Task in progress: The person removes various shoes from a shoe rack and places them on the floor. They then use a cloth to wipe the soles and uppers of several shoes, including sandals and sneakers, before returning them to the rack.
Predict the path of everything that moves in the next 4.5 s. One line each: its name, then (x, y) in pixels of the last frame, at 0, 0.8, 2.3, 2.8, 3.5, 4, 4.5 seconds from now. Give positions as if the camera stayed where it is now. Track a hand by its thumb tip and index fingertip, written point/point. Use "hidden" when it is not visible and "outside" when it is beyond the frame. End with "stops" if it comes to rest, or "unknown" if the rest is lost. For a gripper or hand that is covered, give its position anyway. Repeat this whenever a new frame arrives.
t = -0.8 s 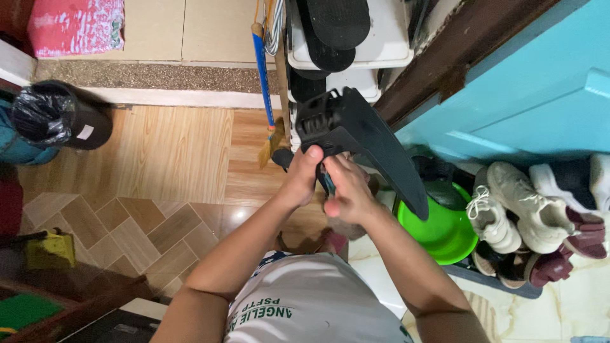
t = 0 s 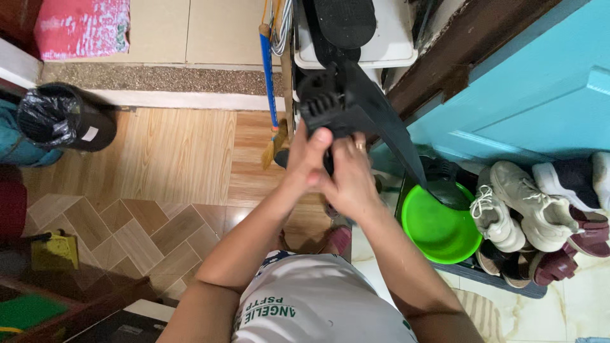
black plastic shoe organizer: (358, 116) (341, 105) (359, 122) (352, 105) (352, 115) (360, 106) (367, 112)
beige-pink cleaning cloth: hidden (350, 151) (362, 167) (389, 93) (375, 110) (397, 95) (422, 68)
left hand: (321, 128)/(323, 104) (283, 115)/(308, 96) (332, 137)/(352, 133) (347, 141)/(358, 127) (332, 135)/(341, 122) (341, 127)/(354, 118) (350, 137)/(359, 132)
right hand: (307, 177)/(329, 135) (335, 190)/(345, 166) (337, 206)/(346, 178) (368, 133)/(368, 105) (362, 141)/(362, 117) (385, 131)/(390, 102) (402, 101)/(421, 67)

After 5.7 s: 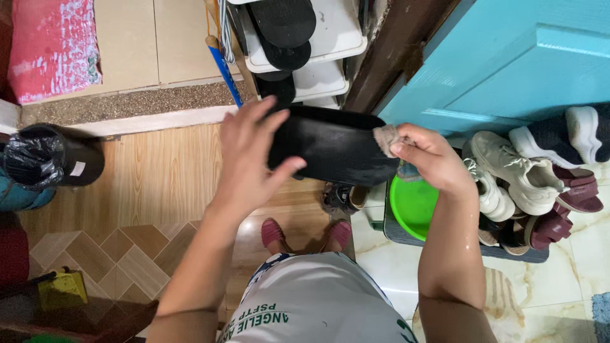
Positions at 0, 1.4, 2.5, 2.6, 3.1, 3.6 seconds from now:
black plastic shoe organizer: (329, 146) (355, 165) (365, 125) (360, 127) (359, 121) (349, 136)
beige-pink cleaning cloth: (393, 147) (399, 108) (369, 171) (378, 160) (354, 132) (386, 126)
left hand: (300, 158)/(279, 117) (345, 169)/(346, 161) (349, 144)/(349, 136) (349, 144)/(350, 134) (338, 148)/(342, 137) (332, 148)/(336, 138)
right hand: (394, 146)/(393, 150) (387, 134)/(388, 111) (365, 158)/(387, 147) (362, 164)/(384, 148) (339, 153)/(336, 132) (399, 94)/(398, 89)

